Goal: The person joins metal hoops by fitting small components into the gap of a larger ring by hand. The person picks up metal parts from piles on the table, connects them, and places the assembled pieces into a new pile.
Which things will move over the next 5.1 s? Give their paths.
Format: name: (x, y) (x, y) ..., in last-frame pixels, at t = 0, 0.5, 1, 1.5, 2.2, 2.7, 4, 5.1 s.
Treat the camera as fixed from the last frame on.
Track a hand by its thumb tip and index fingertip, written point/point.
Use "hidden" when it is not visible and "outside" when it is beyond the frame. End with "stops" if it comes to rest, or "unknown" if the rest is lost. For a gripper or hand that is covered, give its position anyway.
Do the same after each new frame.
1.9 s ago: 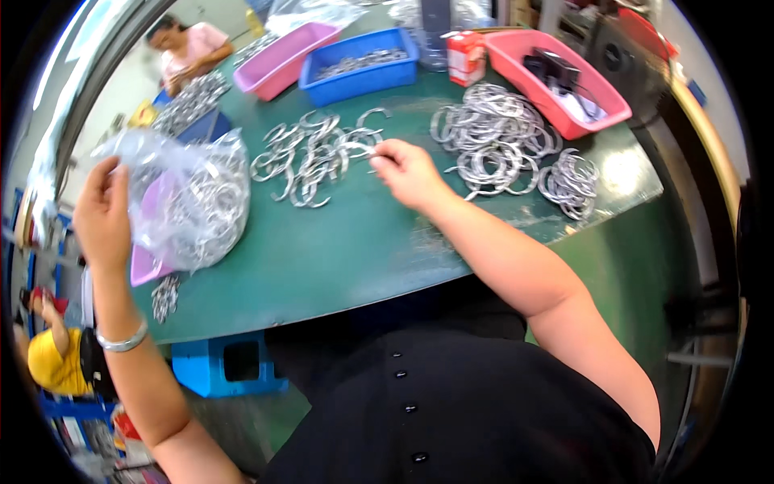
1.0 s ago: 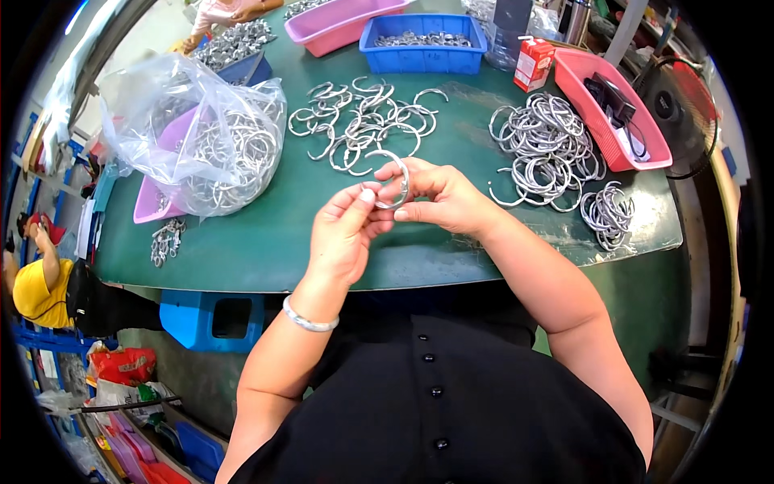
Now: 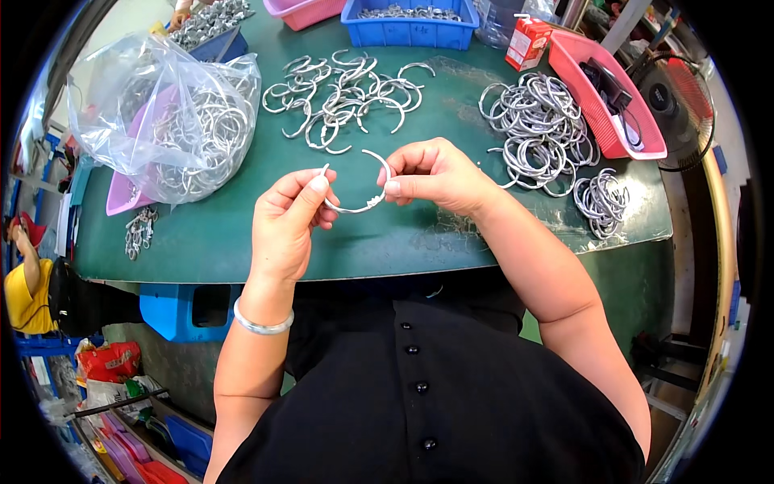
open silver metal hoop: (358, 183) (355, 181) (354, 184) (347, 178) (369, 180) (353, 176) (356, 182) (253, 183)
left hand: (320, 178)/(332, 176) (316, 185)/(324, 169) (342, 188)/(352, 175) (321, 184)/(322, 165) (351, 204)/(348, 184) (320, 171)/(323, 157) (320, 175)/(330, 175) (248, 170)/(270, 153)
right hand: (391, 183)/(381, 181) (388, 194)/(386, 186) (376, 214)/(382, 201) (384, 198)/(385, 187) (382, 188)/(375, 173) (385, 184)/(370, 182) (385, 174)/(376, 192) (390, 178)/(384, 173)

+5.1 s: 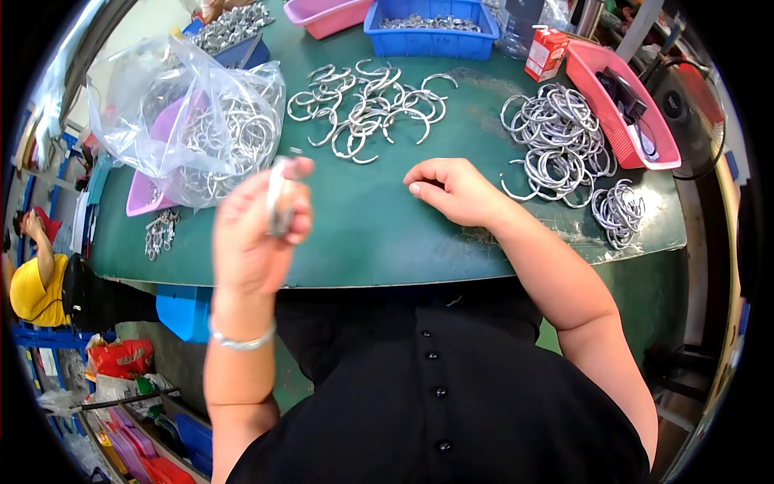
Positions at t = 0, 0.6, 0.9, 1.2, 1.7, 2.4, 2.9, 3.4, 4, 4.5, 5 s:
pile of open silver metal hoops: (366, 106) (366, 106) (356, 114) (362, 115) (378, 143) (387, 178) (367, 175) stops
open silver metal hoop: hidden hidden hidden hidden hidden (379, 118) (372, 109) (362, 180) (373, 191) (374, 194) (373, 181)
left hand: (277, 181)/(298, 164) (138, 60)/(137, 36) (351, 93)/(335, 72) (358, 89)/(336, 75) (377, 130)/(370, 116) (378, 195)/(373, 159) (346, 225)/(339, 193) (336, 203)/(351, 196) (335, 200)/(352, 198) (335, 197)/(350, 200) (344, 199)/(353, 193)
right hand: (413, 188)/(407, 184) (402, 90)/(398, 73) (365, 95)/(371, 71) (372, 99)/(379, 81) (396, 148)/(403, 128) (370, 120)/(372, 114) (376, 99)/(372, 98) (390, 157)/(391, 154) (407, 171)/(404, 183) (405, 191)/(404, 188) (404, 187)/(401, 178)

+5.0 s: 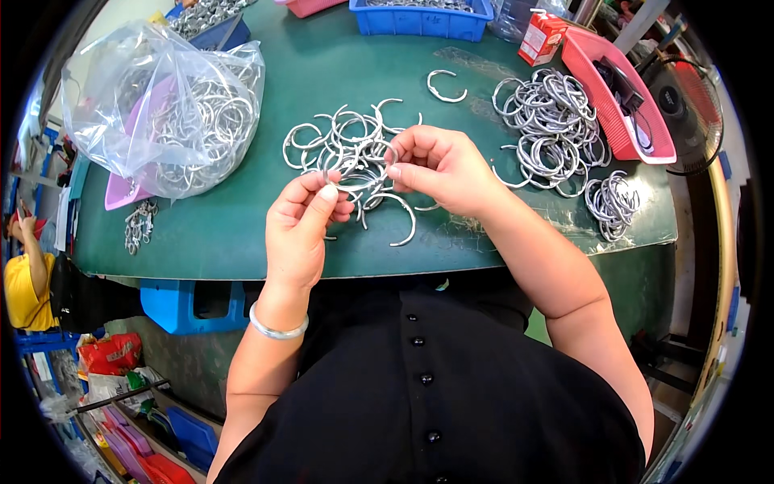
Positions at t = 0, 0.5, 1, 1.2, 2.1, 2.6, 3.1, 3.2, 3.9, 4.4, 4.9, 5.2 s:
open silver metal hoop: (360, 169) (353, 195) (377, 180) (382, 181) (359, 173) (361, 174) (361, 172) (361, 173) (298, 207) (289, 215) (113, 65) hidden
left hand: (329, 188)/(339, 181) (332, 196)/(335, 177) (349, 206)/(346, 186) (361, 209)/(361, 191) (320, 176)/(334, 175) (320, 177)/(333, 178) (319, 177)/(334, 181) (320, 177)/(334, 181) (321, 187)/(334, 178) (314, 194)/(329, 188) (89, 74)/(91, 62) (114, 89)/(107, 78)
right hand: (394, 176)/(391, 167) (391, 200)/(388, 188) (396, 178)/(392, 164) (399, 172)/(389, 158) (399, 162)/(386, 181) (395, 163)/(389, 187) (395, 163)/(388, 188) (396, 163)/(388, 187) (397, 208)/(396, 193) (404, 198)/(394, 192) (405, 193)/(392, 186) (411, 174)/(400, 161)

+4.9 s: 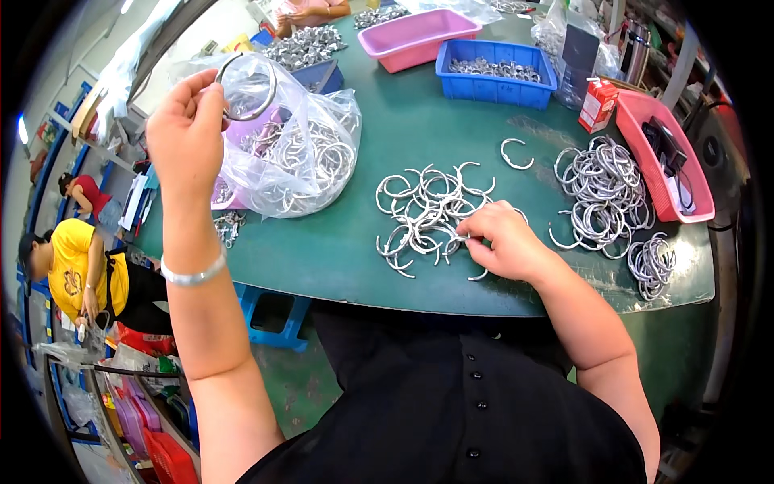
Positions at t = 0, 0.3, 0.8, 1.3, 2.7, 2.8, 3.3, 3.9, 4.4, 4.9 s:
open silver metal hoop: hidden (467, 224) (470, 224) (458, 231) (450, 210) (450, 213) (442, 230) (441, 226) (440, 225) (455, 231)
left hand: (224, 86)/(221, 75) (244, 107)/(236, 94) (455, 238)/(458, 245) (456, 226)/(464, 235) (424, 222)/(433, 223) (424, 224)/(432, 221) (425, 227)/(435, 218) (428, 231)/(438, 220) (426, 230)/(437, 222) (447, 243)/(461, 247)
right hand: (475, 242)/(465, 235) (482, 226)/(474, 215) (484, 221)/(476, 211) (476, 249)/(468, 236) (476, 225)/(470, 197) (474, 229)/(471, 200) (469, 249)/(464, 225) (472, 243)/(472, 221) (470, 241)/(475, 223) (472, 252)/(480, 224)

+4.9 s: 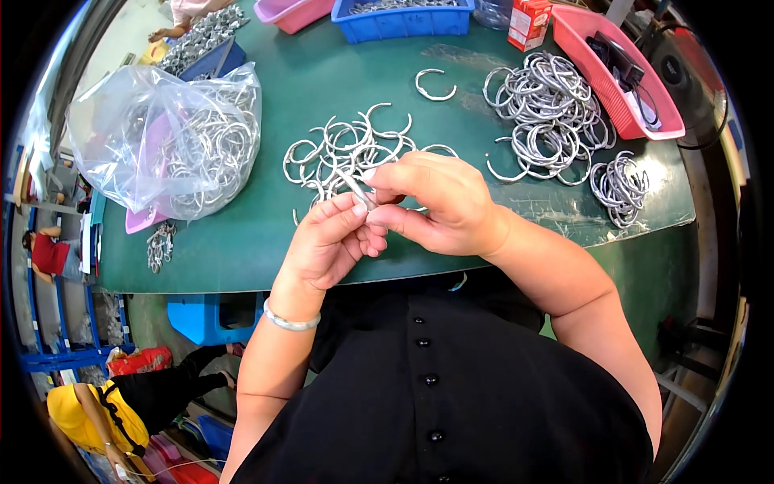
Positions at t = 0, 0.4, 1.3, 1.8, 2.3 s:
open silver metal hoop: (358, 191) (365, 198) (446, 186) (641, 175) (631, 182)
left hand: (357, 206)/(376, 206) (362, 210)/(375, 213) (397, 219)/(416, 224) (378, 230)/(397, 234) (332, 249)/(348, 243)
right hand: (380, 212)/(374, 179) (385, 212)/(378, 176) (476, 197)/(472, 161) (656, 174)/(657, 163) (648, 182)/(653, 175)

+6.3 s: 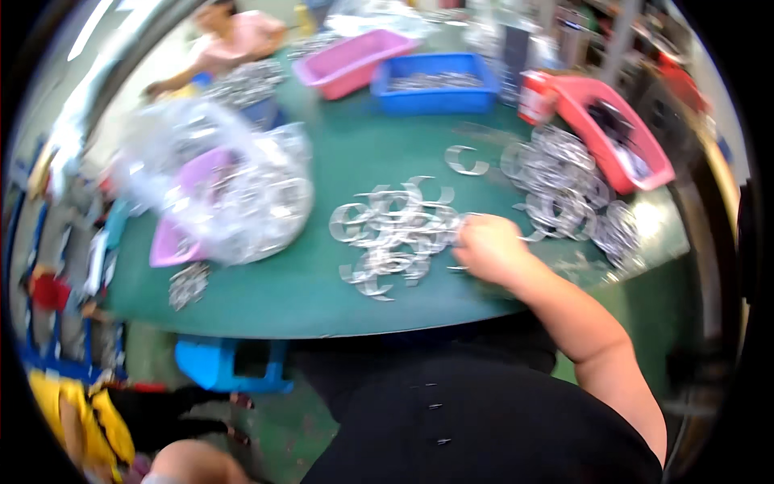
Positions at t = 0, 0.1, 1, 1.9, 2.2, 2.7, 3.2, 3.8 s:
open silver metal hoop: (461, 230) (461, 229) (446, 158) (387, 332) (369, 279) (403, 253) (406, 253) (407, 244)
right hand: (464, 248)/(471, 246) (464, 246)/(475, 242) (474, 174)/(464, 169) (425, 335)/(415, 333) (412, 280)/(400, 261) (449, 246)/(440, 249) (443, 239)/(437, 245) (439, 252)/(433, 243)

